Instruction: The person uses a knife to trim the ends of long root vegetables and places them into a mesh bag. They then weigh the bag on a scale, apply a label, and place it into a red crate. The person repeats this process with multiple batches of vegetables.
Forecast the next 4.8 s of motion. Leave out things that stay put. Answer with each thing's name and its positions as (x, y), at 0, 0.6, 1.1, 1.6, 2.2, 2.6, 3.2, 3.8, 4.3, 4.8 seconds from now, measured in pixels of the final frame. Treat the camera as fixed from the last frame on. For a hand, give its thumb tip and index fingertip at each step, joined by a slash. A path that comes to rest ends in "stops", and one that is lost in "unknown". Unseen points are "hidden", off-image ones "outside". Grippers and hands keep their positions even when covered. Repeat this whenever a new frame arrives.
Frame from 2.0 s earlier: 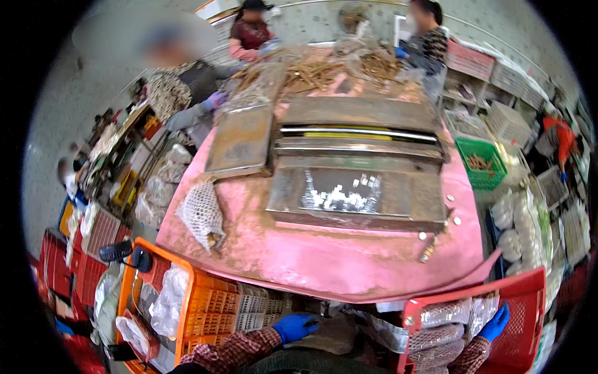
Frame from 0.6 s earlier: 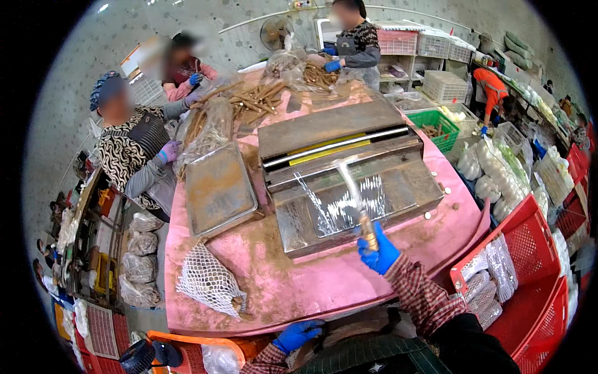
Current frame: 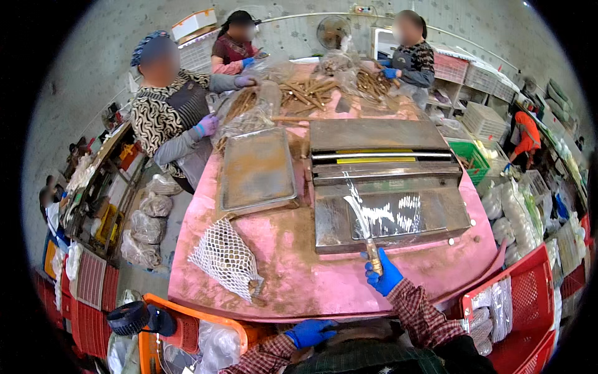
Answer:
curved knife with wooden handle: (367, 234) (380, 232) (480, 248) (465, 249) (476, 248) (468, 246) (499, 253) (462, 256) (458, 255) (476, 239)
left hand: (335, 334)/(337, 326) (330, 336)/(335, 327) (326, 334)/(332, 326) (329, 338)/(332, 329) (317, 337)/(322, 326) (314, 338)/(322, 326) (310, 338)/(316, 327) (309, 337)/(314, 327) (306, 334)/(312, 325) (311, 323)/(313, 325)
right hand: (382, 249)/(364, 254) (397, 249)/(386, 255) (476, 252)/(479, 251) (461, 259)/(466, 256) (474, 253)/(474, 258) (463, 255)/(469, 255) (503, 261)/(504, 257) (467, 276)/(471, 262) (466, 272)/(466, 256) (479, 251)/(483, 244)

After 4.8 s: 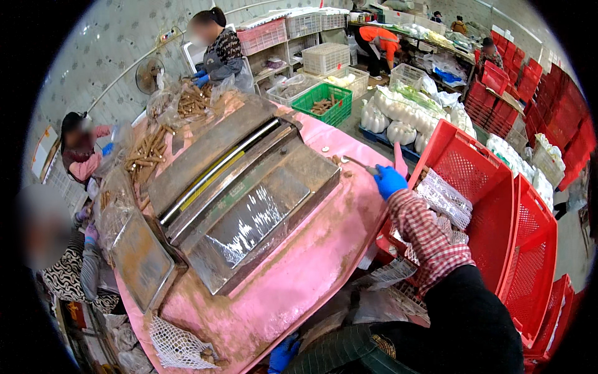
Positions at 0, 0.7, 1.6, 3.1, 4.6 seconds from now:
curved knife with wooden handle: (365, 167) (364, 183) (377, 187) (356, 162) (343, 155)
small round vegetable slice: (336, 183) (341, 167) hidden hidden hidden
left hand: (290, 339)/(294, 337) (307, 340)/(299, 332) (306, 339)/(299, 332) (313, 337)/(307, 328) (309, 323)/(305, 320)
right hand: (376, 175)/(376, 167) (374, 192)/(373, 181) (390, 191)/(391, 184) (364, 169)/(364, 164) (350, 163)/(352, 155)

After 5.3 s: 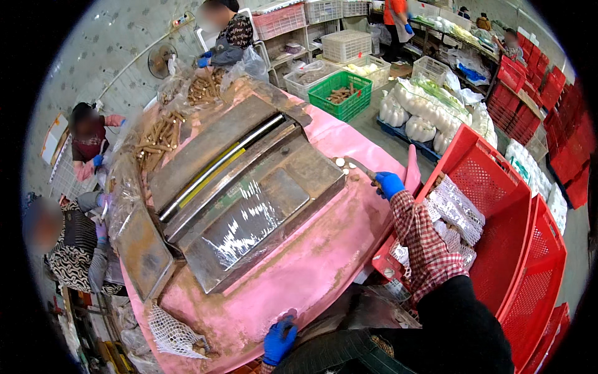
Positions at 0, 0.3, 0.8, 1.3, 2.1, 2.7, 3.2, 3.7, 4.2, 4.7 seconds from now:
curved knife with wooden handle: (364, 170) (372, 166) (369, 169) (360, 168) (365, 180) (365, 180) (365, 180) (365, 180) (358, 165) (347, 159)
strip of printed labels: (392, 290) (392, 290) (392, 290) (392, 290) (392, 290) (389, 289) (374, 313) (333, 345) (330, 330) (317, 313)
left hand: (297, 328)/(293, 323) (297, 328)/(293, 322) (266, 322)/(264, 312) (300, 328)/(297, 319) (350, 363)/(355, 344) (322, 367)/(324, 357) (324, 355)/(324, 339) (332, 340)/(335, 333) (330, 336)/(327, 327) (322, 318)/(319, 309)
right hand: (375, 173)/(371, 178) (380, 176)/(381, 168) (376, 182)/(379, 171) (371, 184)/(367, 174) (315, 356)/(312, 350) (394, 291)/(397, 287) (382, 305)/(380, 291) (385, 304)/(384, 294) (361, 182)/(366, 174) (363, 174)/(366, 154)

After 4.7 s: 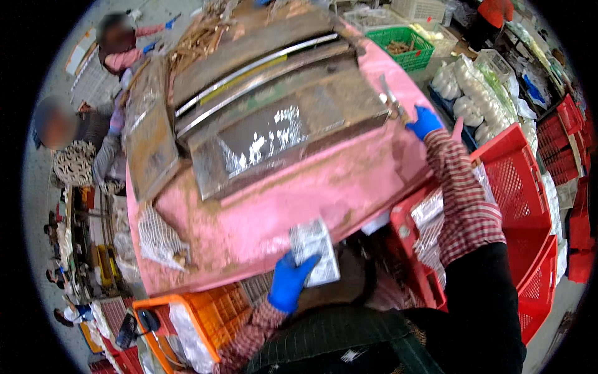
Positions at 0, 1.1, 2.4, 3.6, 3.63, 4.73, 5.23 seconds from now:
strip of printed labels: (314, 251) (377, 284) (344, 264) (343, 267) (345, 269) (331, 288) (340, 270)
small white barcode sticker: hidden hidden hidden hidden hidden (465, 245) (425, 260)
left hand: (316, 258)/(316, 247) (361, 295)/(367, 276) (352, 269)/(349, 248) (333, 278)/(333, 266) (337, 278)/(338, 266) (312, 306)/(323, 294) (328, 276)/(332, 267)
right hand: (405, 122)/(414, 104) (379, 281)/(374, 272) (420, 228)/(419, 218) (434, 257)/(437, 251) (438, 253)/(440, 246) (468, 240)/(465, 242) (419, 260)/(424, 254)

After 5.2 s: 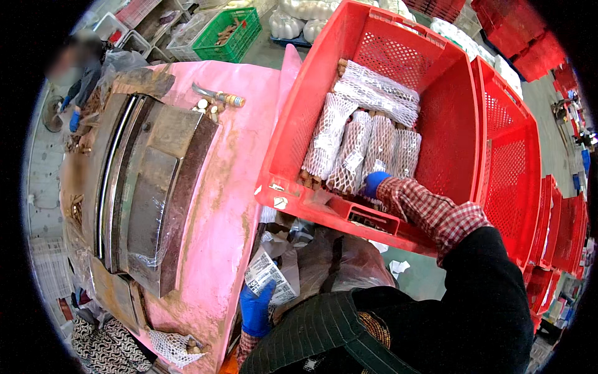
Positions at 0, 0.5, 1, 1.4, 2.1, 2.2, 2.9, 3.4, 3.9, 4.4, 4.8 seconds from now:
strip of printed labels: (269, 275) (277, 264) (305, 275) (290, 286) (279, 262) (285, 261) (295, 274) (286, 281) (270, 251) (299, 268) (289, 273)
small white barcode sticker: (370, 184) (374, 178) (378, 170) stops
left hand: (272, 284)/(271, 274) (290, 274)/(284, 260) (307, 293)/(304, 280) (288, 307)/(289, 297) (289, 271)/(284, 259) (294, 273)/(290, 260) (288, 278)/(285, 276) (282, 288)/(280, 293) (283, 264)/(275, 249) (302, 281)/(302, 271) (296, 271)/(292, 270)
right hand: (366, 188)/(367, 179) (351, 171)/(345, 160) (324, 236)/(320, 231) (399, 176)/(399, 174) (361, 174)/(353, 160) (322, 241)/(306, 227) (377, 97)/(378, 97) (365, 113)/(367, 102) (320, 165)/(305, 151) (299, 253)/(293, 243) (400, 79)/(402, 79)

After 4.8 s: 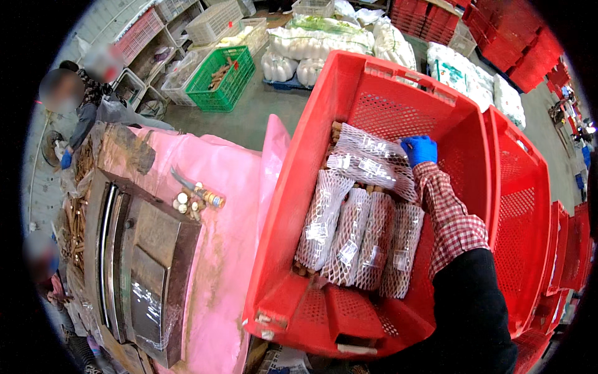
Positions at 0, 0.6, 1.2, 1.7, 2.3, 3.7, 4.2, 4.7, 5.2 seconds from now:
strip of printed labels: (285, 361) (269, 366) (273, 356) outside outside (269, 362) (286, 336) (292, 334) (298, 326)
left hand: (291, 360)/(288, 356) (291, 357)/(289, 353) (279, 364)/(275, 354) outside outside (261, 363)/(258, 361) (279, 331)/(280, 329) (286, 322)/(284, 315) (296, 317)/(287, 305)
right hand: (402, 144)/(404, 142) (389, 147)/(389, 142) (331, 256)/(309, 239) outside/(259, 370) outside (283, 357)/(276, 352) (296, 340)/(294, 332) (302, 338)/(301, 330) (328, 364)/(328, 348)

